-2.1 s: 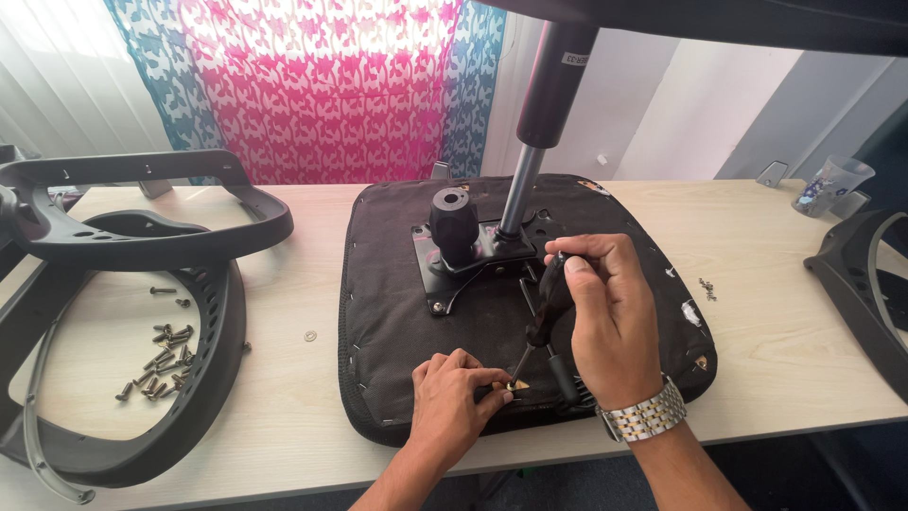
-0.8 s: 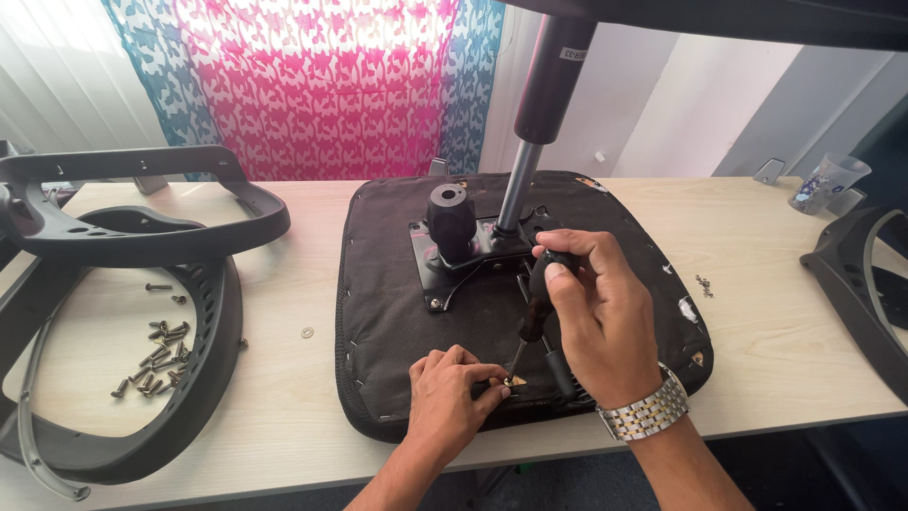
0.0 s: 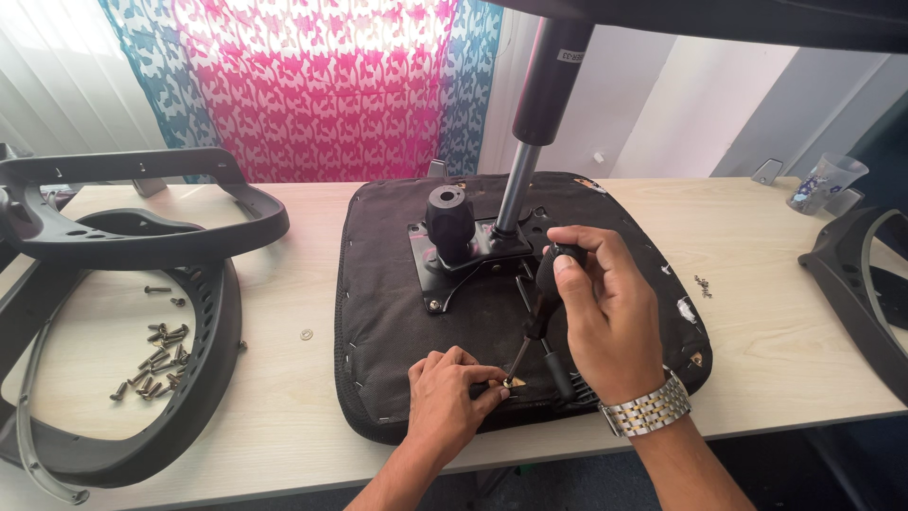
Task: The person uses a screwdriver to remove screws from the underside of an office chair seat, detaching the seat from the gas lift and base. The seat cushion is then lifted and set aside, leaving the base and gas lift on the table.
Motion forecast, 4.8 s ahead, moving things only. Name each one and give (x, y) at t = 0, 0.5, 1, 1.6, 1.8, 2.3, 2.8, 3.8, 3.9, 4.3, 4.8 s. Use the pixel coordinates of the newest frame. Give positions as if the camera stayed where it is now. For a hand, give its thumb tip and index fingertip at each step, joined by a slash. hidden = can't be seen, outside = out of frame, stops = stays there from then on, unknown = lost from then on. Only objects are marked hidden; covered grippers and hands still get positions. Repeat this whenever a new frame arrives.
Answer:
right hand: (559, 261)/(552, 238) (557, 266)/(559, 249) (552, 255)/(554, 243) (538, 256)/(543, 237) (573, 254)/(549, 235) (556, 261)/(547, 237) (539, 259)/(548, 236) (566, 251)/(549, 237) (531, 260)/(539, 238) (528, 269)/(541, 234) (549, 254)/(548, 238)

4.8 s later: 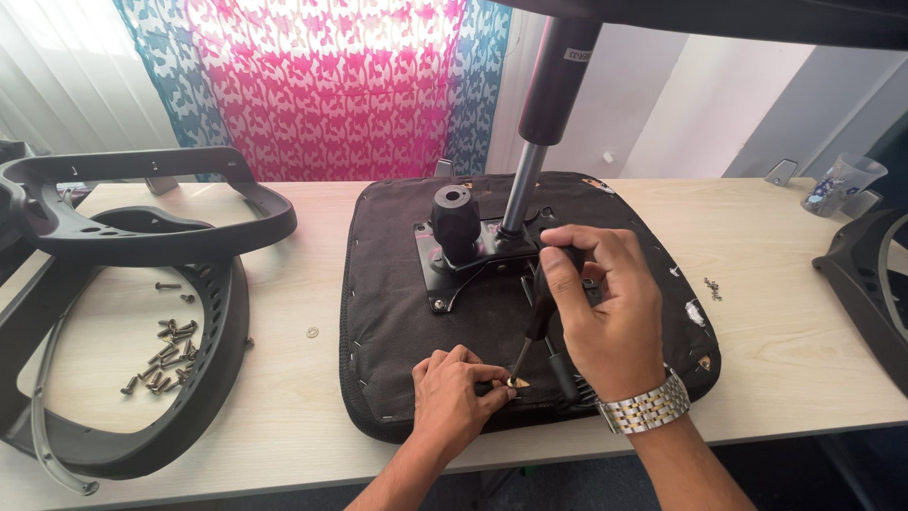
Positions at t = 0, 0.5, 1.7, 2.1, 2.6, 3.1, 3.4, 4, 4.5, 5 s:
right hand: (551, 253)/(550, 237) (541, 254)/(546, 232) (560, 248)/(548, 234) (561, 246)/(559, 234) (566, 248)/(561, 232) (561, 245)/(563, 228) (543, 251)/(547, 230) (589, 247)/(566, 226) (563, 261)/(571, 230) (572, 257)/(575, 217)

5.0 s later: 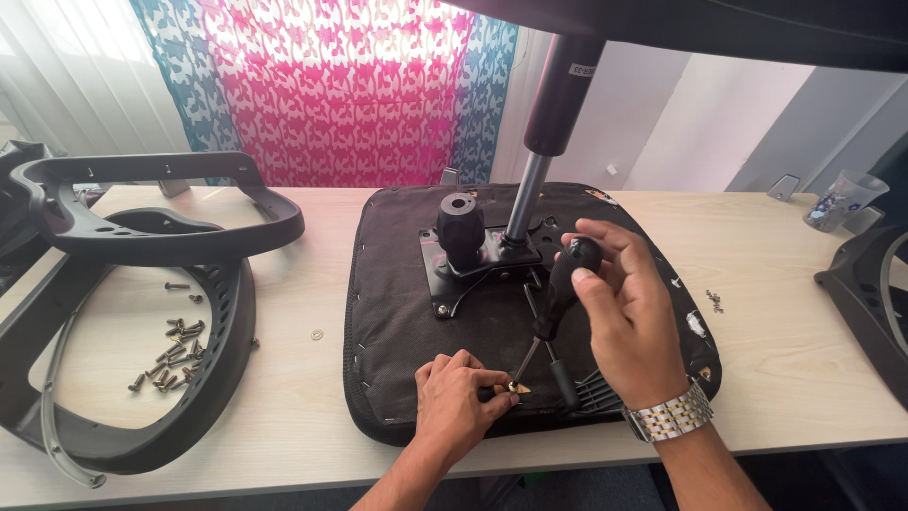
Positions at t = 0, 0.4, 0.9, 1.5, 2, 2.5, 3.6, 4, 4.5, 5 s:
right hand: (575, 267)/(579, 228) (581, 268)/(572, 234) (561, 268)/(568, 239) (555, 264)/(563, 234) (588, 256)/(572, 232) (564, 256)/(570, 234) (561, 259)/(571, 235) (563, 260)/(574, 237) (577, 260)/(570, 228) (558, 269)/(578, 230)

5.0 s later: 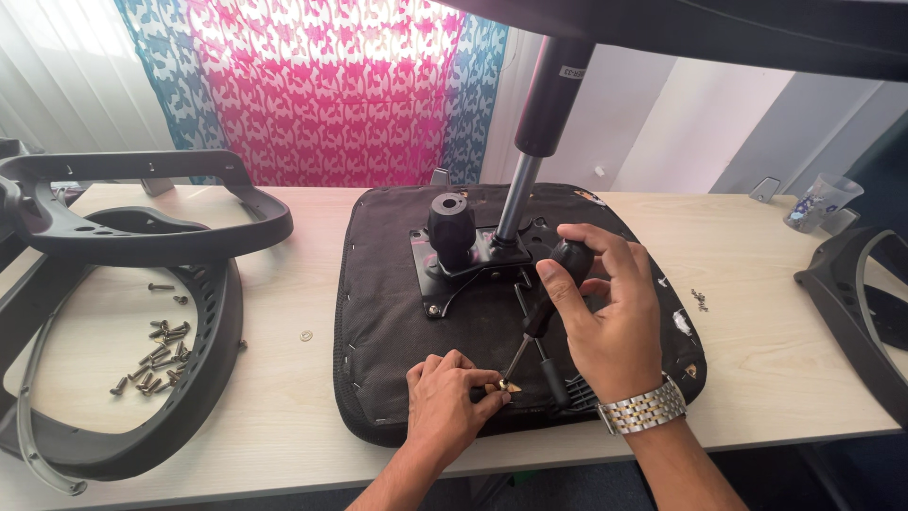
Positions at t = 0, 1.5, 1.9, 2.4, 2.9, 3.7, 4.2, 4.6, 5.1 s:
right hand: (547, 267)/(567, 229) (530, 274)/(551, 239) (547, 267)/(562, 235) (572, 259)/(560, 238) (536, 265)/(543, 238) (554, 262)/(538, 236) (533, 260)/(547, 233) (540, 253)/(555, 232) (550, 261)/(558, 239)

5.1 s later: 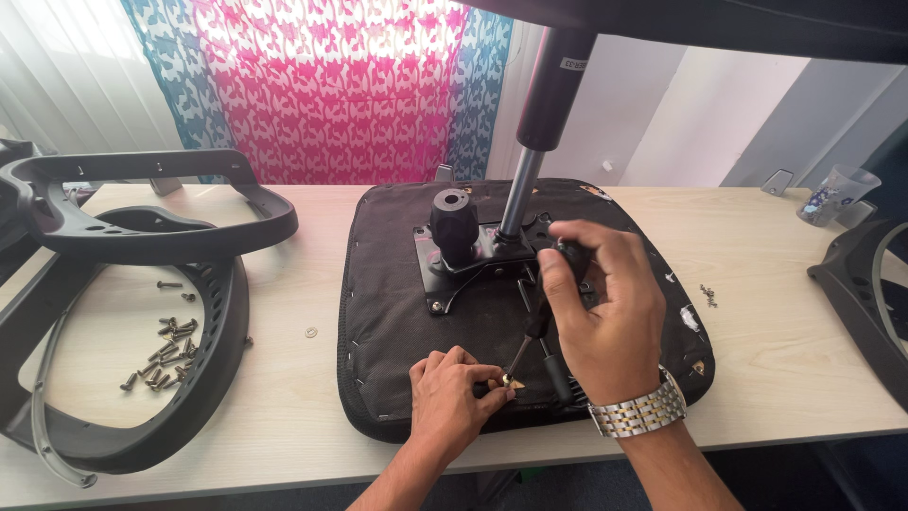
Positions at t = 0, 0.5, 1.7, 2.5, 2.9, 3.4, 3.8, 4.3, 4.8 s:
black-handled screwdriver: (542, 309) (542, 305) (544, 307) (535, 299) (536, 302) (510, 301) (559, 296) (463, 349) (416, 340)
small metal screw: (506, 379) (507, 377) (506, 376) (507, 375) (505, 379) (485, 373) (458, 359) (391, 357) (265, 338)
left hand: (516, 394)/(502, 385) (515, 393)/(501, 382) (516, 392)/(502, 379) (519, 390)/(504, 380) (520, 393)/(504, 378) (513, 377)/(503, 375) (460, 359)/(457, 349) (393, 368)/(399, 348) (257, 345)/(263, 336)
right hand: (551, 254)/(560, 232) (568, 256)/(554, 221) (536, 260)/(558, 224) (541, 255)/(542, 218) (549, 245)/(547, 216) (516, 270)/(520, 218) (606, 267)/(643, 254) (494, 345)/(523, 347) (419, 372)/(442, 352)

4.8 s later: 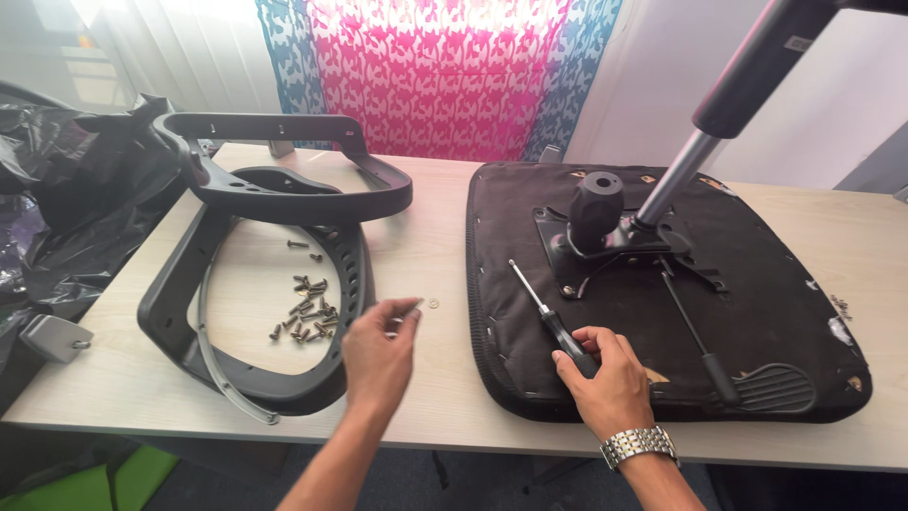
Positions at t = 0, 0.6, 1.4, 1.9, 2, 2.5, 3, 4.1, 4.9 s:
black-handled screwdriver: (553, 324) (543, 322) (663, 264) (643, 237) (642, 235) (642, 231) (628, 226) (610, 226) (612, 226)
small metal screw: (418, 305) (321, 310) hidden hidden hidden hidden hidden hidden hidden
left hand: (414, 311)/(415, 303) (320, 314)/(314, 314) (516, 302)/(510, 297) (577, 304)/(569, 293) (577, 305)/(567, 294) (581, 303)/(568, 293) (578, 304)/(567, 294) (571, 295)/(565, 289) (571, 295)/(564, 290)
right hand: (558, 356)/(578, 339) (541, 351)/(566, 334) (676, 251)/(741, 220) (647, 220)/(696, 173) (646, 217)/(694, 169) (638, 218)/(682, 171) (638, 215)/(649, 159) (629, 184)/(628, 173) (623, 185)/(642, 168)

